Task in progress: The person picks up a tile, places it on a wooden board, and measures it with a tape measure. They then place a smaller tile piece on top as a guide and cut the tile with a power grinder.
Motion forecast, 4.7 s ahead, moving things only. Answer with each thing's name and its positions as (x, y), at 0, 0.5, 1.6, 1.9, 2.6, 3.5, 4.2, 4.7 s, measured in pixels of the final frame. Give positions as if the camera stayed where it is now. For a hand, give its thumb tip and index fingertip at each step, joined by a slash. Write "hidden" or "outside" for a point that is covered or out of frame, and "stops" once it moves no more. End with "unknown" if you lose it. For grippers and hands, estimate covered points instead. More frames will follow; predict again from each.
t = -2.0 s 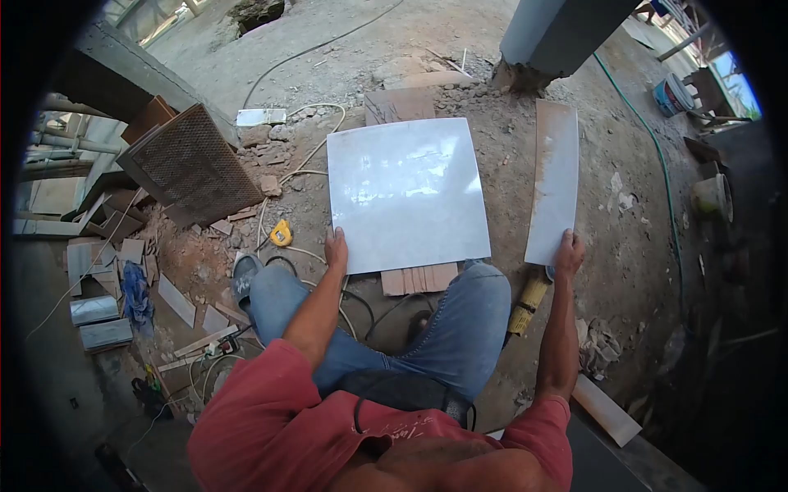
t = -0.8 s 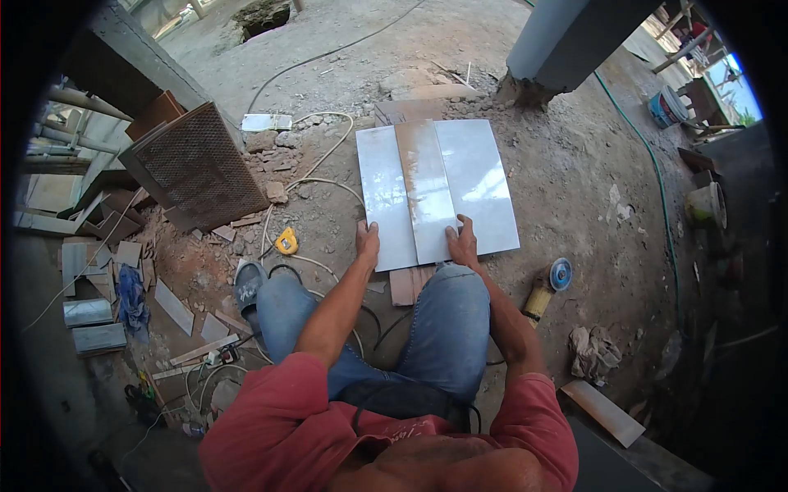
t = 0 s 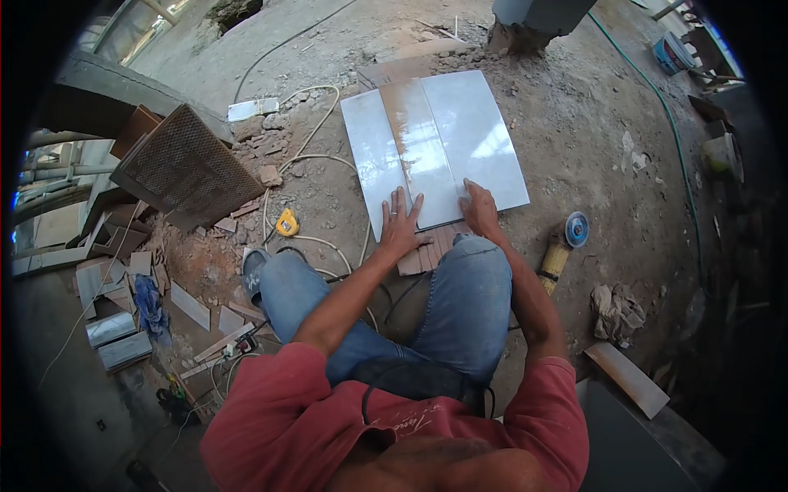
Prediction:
large square white tile: (433, 150) (433, 149) (434, 149) (435, 147) (433, 152) (417, 135) stops
narrow dusty white tile strip: (421, 150) (422, 149) (426, 149) (425, 150) (425, 152) (407, 133) stops
left hand: (431, 239)/(418, 194) (435, 231)/(419, 191) (435, 231)/(427, 197) (424, 223)/(409, 191) (370, 194)/(373, 194) (351, 173)/(354, 175) (416, 208)/(402, 172) (413, 209)/(403, 174)
right hand: (462, 201)/(468, 181) (479, 210)/(480, 216) (472, 220)/(472, 216) (486, 213)/(496, 208) (510, 196)/(518, 193) (491, 176)/(498, 170) (463, 207)/(464, 197) (447, 202)/(451, 194)

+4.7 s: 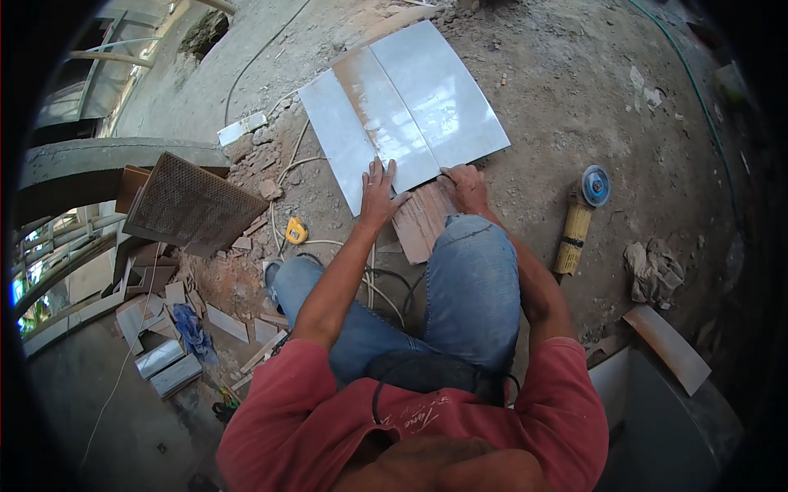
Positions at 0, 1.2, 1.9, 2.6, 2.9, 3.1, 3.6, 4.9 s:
yellow angle grinder: (577, 221) (577, 221) (577, 221) (577, 221) (577, 221) (577, 221) (585, 219) (410, 152)
left hand: (410, 195)/(390, 160) (409, 195)/(391, 162) (410, 195)/(392, 163) (409, 195)/(392, 162) (410, 194)/(393, 163) (411, 195)/(393, 163) (409, 195)/(390, 163) (404, 168)/(415, 148)
right hand: (442, 181)/(445, 172) (442, 177)/(443, 172) (445, 181)/(447, 173) (445, 179)/(447, 175) (451, 180)/(453, 174) (452, 180)/(455, 172) (561, 205)/(589, 196) (407, 202)/(420, 141)

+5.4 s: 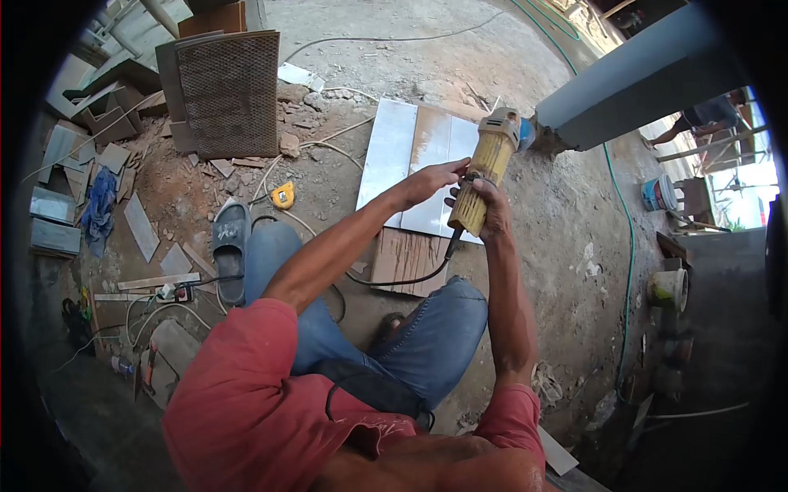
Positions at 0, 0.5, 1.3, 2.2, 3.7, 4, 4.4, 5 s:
yellow angle grinder: (485, 170) (504, 189) (458, 167) (442, 132) (438, 151) (437, 160) (439, 178) (434, 202)
left hand: (458, 184)/(471, 158) (472, 233)/(472, 192) (429, 205)/(432, 173) (430, 205)/(422, 173) (423, 208)/(423, 170) stops
right hand: (477, 183)/(469, 174) (502, 191)/(490, 185) (450, 178)/(458, 173) (436, 140)/(445, 141) (433, 160)/(436, 161) (431, 169)/(433, 168) (434, 184)/(435, 184) (433, 213)/(441, 209)

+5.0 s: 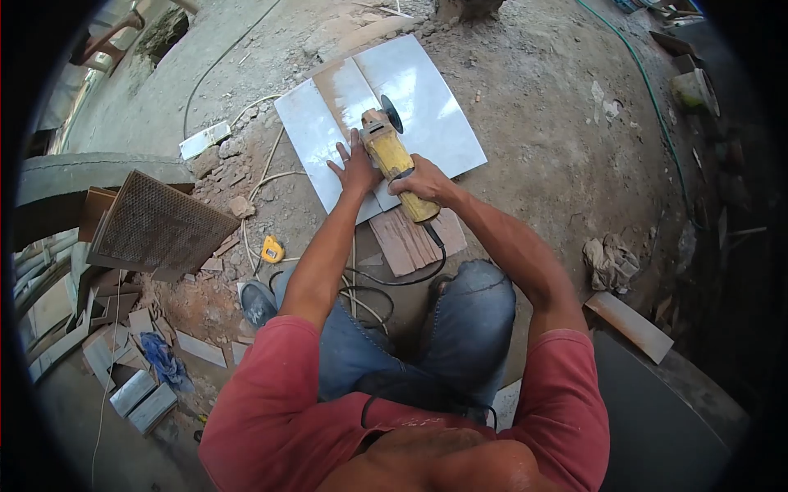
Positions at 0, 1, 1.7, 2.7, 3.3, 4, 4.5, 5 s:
narrow dusty white tile strip: (357, 128) (357, 128) (357, 128) (364, 129) (344, 136) (264, 191) (279, 192) (279, 192)
yellow angle grinder: (395, 164) (413, 195) (428, 223) (529, 224) (549, 231) (539, 233) (542, 234) (554, 225)
left hand: (386, 171)/(360, 135) (379, 168)/(365, 133) (395, 168)/(365, 133) (424, 181)/(392, 146) (355, 203)/(317, 169) (295, 225)/(258, 223) (317, 198)/(306, 192) (332, 199)/(322, 196)
right hand: (395, 190)/(405, 170) (415, 225)/(425, 199) (431, 254)/(439, 226) (509, 267)/(523, 241) (526, 262)/(541, 244) (523, 250)/(530, 237) (524, 253)/(534, 239) (535, 247)/(544, 233)

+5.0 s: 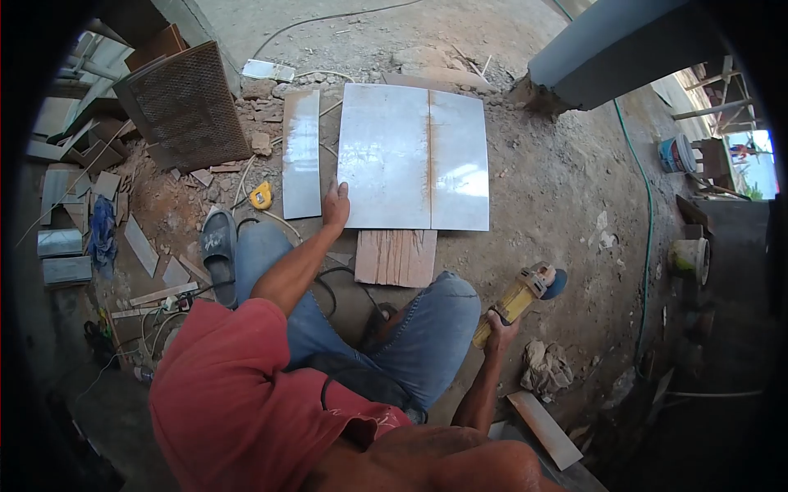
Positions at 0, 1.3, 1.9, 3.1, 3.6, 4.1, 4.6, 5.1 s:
large square white tile: (414, 156) (431, 152) stops
yellow angle grinder: (517, 301) (462, 173) (442, 115) (439, 115) (439, 115) (436, 157) (440, 113) (436, 134)
left hand: (344, 183)/(336, 176) (380, 187)/(346, 162) stops
right hand: (493, 312)/(505, 305) (445, 198)/(461, 184) (426, 131)/(440, 125) (425, 130)/(438, 126) (425, 130)/(437, 126) (423, 175)/(437, 164) (425, 127)/(436, 123) (423, 150)/(434, 144)

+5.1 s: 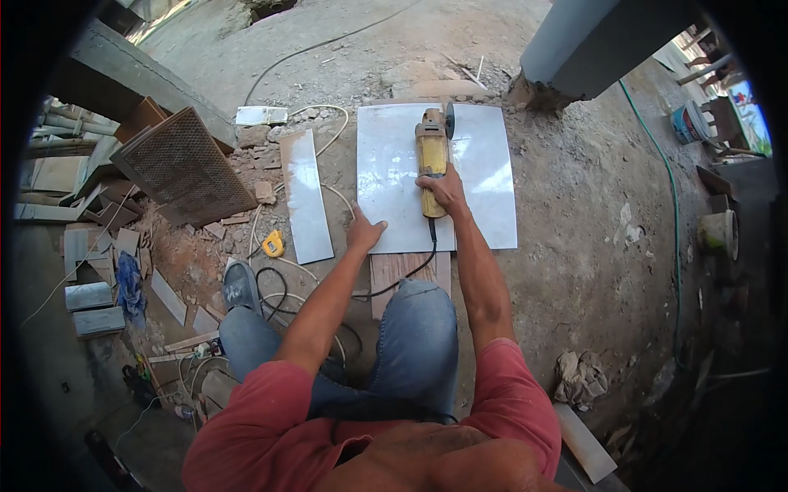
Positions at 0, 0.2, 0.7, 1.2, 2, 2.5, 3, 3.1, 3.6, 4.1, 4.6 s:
yellow angle grinder: (432, 160) (435, 187) (438, 229) (433, 157) (439, 246) (438, 233) (439, 239) (439, 254) (440, 263) (443, 287) (444, 197)
right hand: (420, 181)/(433, 170) (423, 210)/(437, 195) (426, 259)/(445, 235) (420, 177)/(434, 167) (427, 277)/(445, 253) (426, 262)/(443, 239) (427, 271)/(443, 248) (427, 287)/(443, 263) (427, 295)/(444, 271) (424, 320)/(448, 299) (431, 225)/(448, 203)

